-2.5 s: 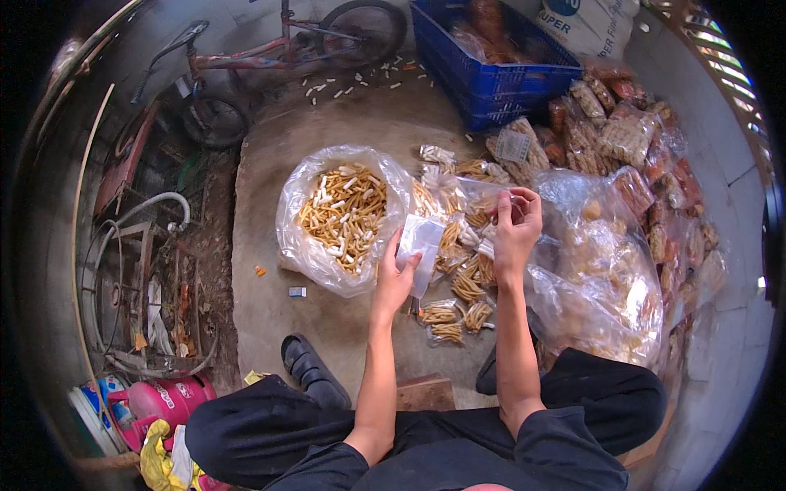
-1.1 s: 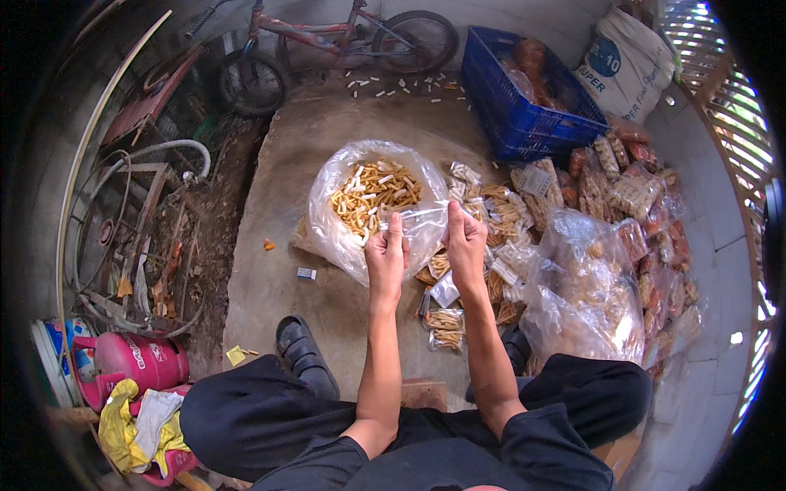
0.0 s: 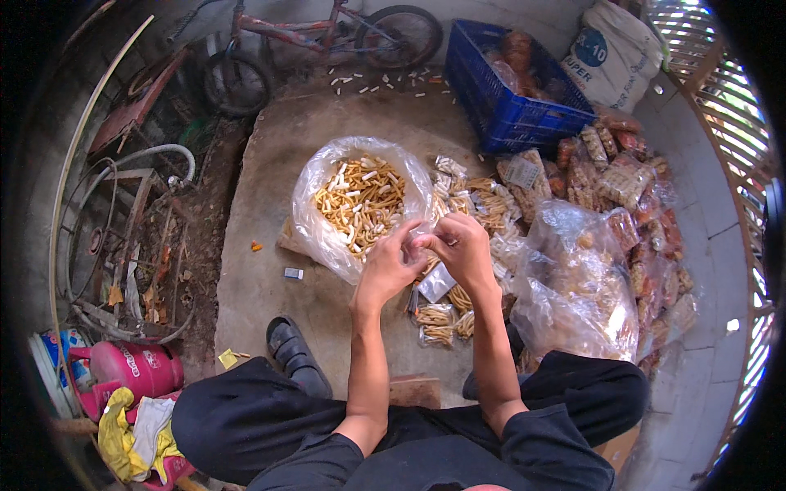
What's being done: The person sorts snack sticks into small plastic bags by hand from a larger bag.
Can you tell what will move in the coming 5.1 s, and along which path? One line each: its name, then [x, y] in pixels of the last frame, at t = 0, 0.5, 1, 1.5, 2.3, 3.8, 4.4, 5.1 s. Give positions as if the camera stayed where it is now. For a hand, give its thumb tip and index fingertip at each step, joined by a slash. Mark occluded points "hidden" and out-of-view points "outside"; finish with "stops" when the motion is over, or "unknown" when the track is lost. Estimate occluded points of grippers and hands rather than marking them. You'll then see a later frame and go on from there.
small clear plastic bag: [420, 243] [415, 234] [421, 232] [417, 233] [418, 265] [376, 262] [389, 257] [372, 258]
left hand: [427, 260]/[426, 222] [415, 252]/[413, 219] [414, 252]/[401, 205] [388, 247]/[373, 209] [428, 296]/[426, 241] [390, 272]/[382, 255] [401, 263]/[394, 240] [386, 265]/[374, 245]
right hand: [417, 247]/[438, 242] [436, 237]/[438, 230] [438, 250]/[445, 225] [443, 255]/[448, 223] [439, 282]/[424, 253] [421, 245]/[421, 239] [408, 245]/[405, 227] [403, 256]/[404, 253]

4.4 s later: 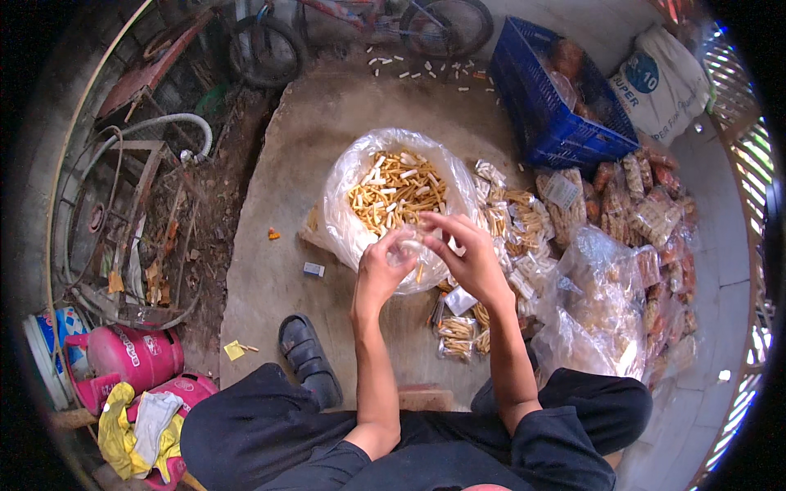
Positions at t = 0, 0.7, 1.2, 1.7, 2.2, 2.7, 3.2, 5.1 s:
small clear plastic bag: [403, 252] [384, 250] [391, 248] [381, 248] [387, 249] [398, 245] [391, 243] [383, 245]
left hand: [415, 259]/[410, 235] [398, 259]/[388, 236] [406, 258]/[397, 235] [401, 259]/[387, 235] [407, 257]/[394, 236] [418, 255]/[407, 231] [407, 252]/[398, 231] [401, 248]/[388, 228]
right hand: [428, 246]/[427, 227] [414, 250]/[415, 246] [428, 226]/[430, 210] [414, 263]/[419, 253] [428, 238]/[432, 230] [419, 230]/[422, 207] [431, 250]/[433, 237] [407, 261]/[410, 250]

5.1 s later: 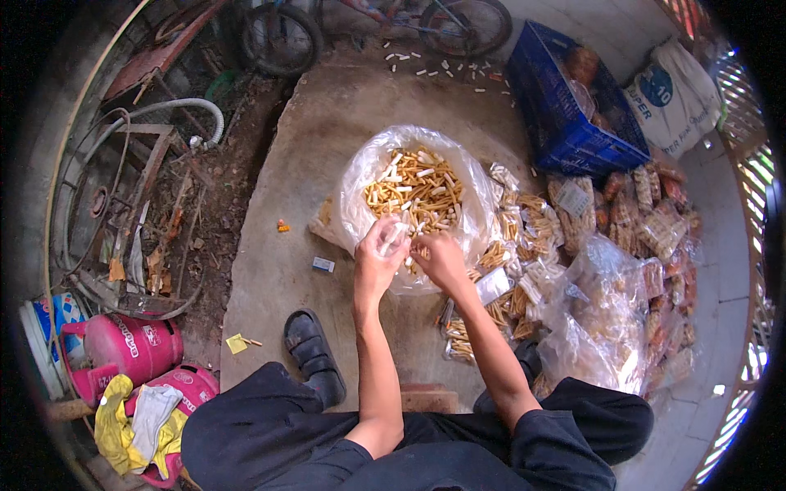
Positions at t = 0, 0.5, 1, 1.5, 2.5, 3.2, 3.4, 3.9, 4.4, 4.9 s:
small clear plastic bag: [391, 241] [396, 241] [390, 245] [391, 244] [381, 247] [380, 248] [378, 252] [385, 254] [392, 247] [371, 252]
curved white snack stick: hidden hidden hidden hidden hidden [365, 285] [327, 283] hidden hidden hidden
left hand: [409, 245]/[397, 223] [411, 250]/[400, 230] [407, 250]/[396, 229] [408, 251]/[396, 230] [401, 252]/[388, 232] [399, 252]/[386, 231] [397, 253]/[384, 233] [405, 258]/[394, 237] [412, 253]/[400, 230] [392, 252]/[376, 231]
right hand: [413, 257]/[416, 246] [421, 251]/[424, 248] [425, 231]/[431, 219] [418, 254]/[421, 248] [419, 245]/[418, 240] [424, 220]/[424, 209] [406, 240]/[410, 232] [408, 233]/[414, 224] [419, 221]/[421, 207] [395, 256]/[399, 242]

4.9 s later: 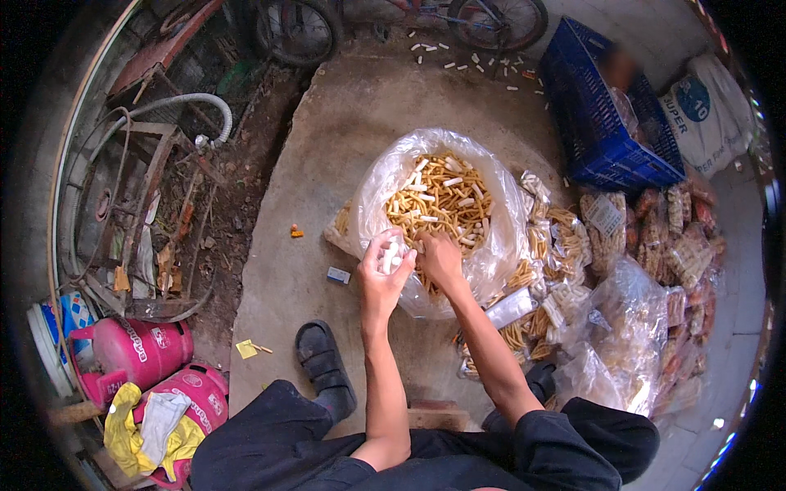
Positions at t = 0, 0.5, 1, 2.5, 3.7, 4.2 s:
small clear plastic bag: [392, 255] [405, 254] [389, 255] [409, 256] stops
long white snack stick: hidden hidden hidden [447, 220] [413, 248] [420, 246]
left hand: [414, 257]/[398, 234] [424, 260]/[410, 236] [410, 258]/[395, 235] [429, 261]/[415, 236] [428, 266]/[411, 242] [435, 267]/[415, 237]
right hand: [416, 256]/[421, 242] [427, 239]/[432, 225] [412, 265]/[418, 253] [466, 235]/[471, 221] [425, 213]/[422, 206] [452, 236]/[458, 228]

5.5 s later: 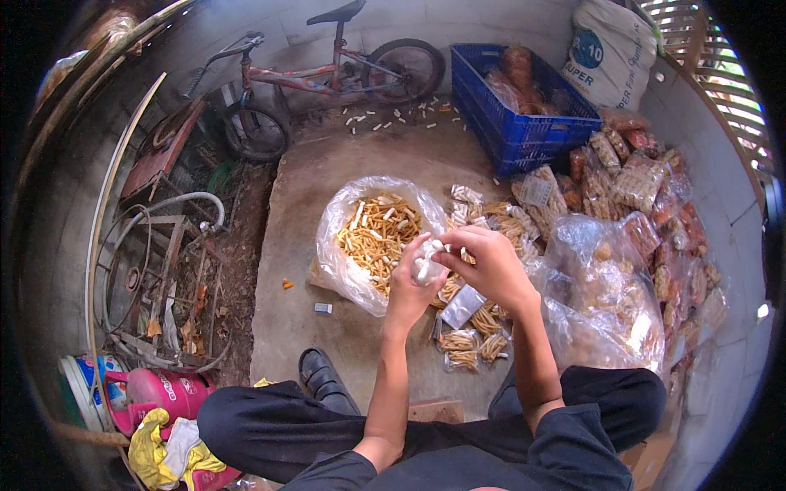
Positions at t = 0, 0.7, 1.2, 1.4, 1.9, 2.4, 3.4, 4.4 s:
small clear plastic bag: [427, 261] [429, 266] [430, 269] [424, 267] [428, 260] [428, 261] [426, 269] [446, 239]
left hand: [445, 278]/[427, 240] [447, 279]/[430, 242] [450, 277]/[435, 241] [443, 274]/[427, 240] [443, 271]/[423, 239] [443, 270]/[428, 245] [441, 280]/[433, 246] [439, 213]/[460, 219]
right hand: [442, 262]/[443, 246] [434, 265]/[428, 257] [434, 261]/[433, 252] [425, 271]/[423, 257] [432, 266]/[429, 237] [427, 276]/[423, 257] [426, 285]/[424, 278] [455, 223]/[468, 183]

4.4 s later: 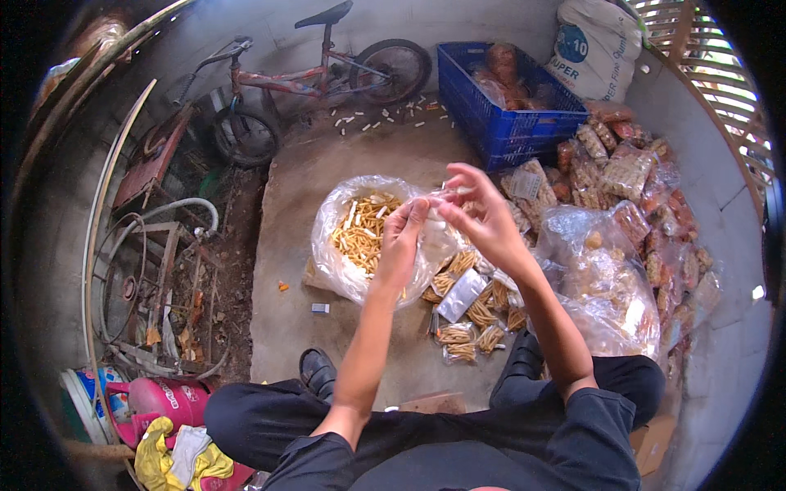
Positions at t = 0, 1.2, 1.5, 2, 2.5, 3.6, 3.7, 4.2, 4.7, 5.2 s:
small clear plastic bag: [435, 233] [436, 237] [434, 238] [437, 238] [429, 242] [417, 248] [418, 248] [426, 249] [418, 259] [438, 261]
left hand: [427, 208]/[447, 213] [443, 257]/[445, 237] [440, 257]/[437, 235] [443, 262]/[436, 240] [446, 271]/[438, 238] [412, 235]/[420, 227] [406, 230]/[418, 226] [413, 235]/[423, 234] [410, 232]/[413, 244] [433, 244]/[438, 239]
right hand: [442, 217]/[453, 178] [448, 210]/[443, 220] [444, 211]/[435, 217] [440, 216]/[443, 230] [432, 230]/[431, 228] [428, 228]/[423, 230] [425, 233]/[420, 234] [412, 259]/[409, 245] [423, 236]/[421, 238] [432, 223]/[425, 229]

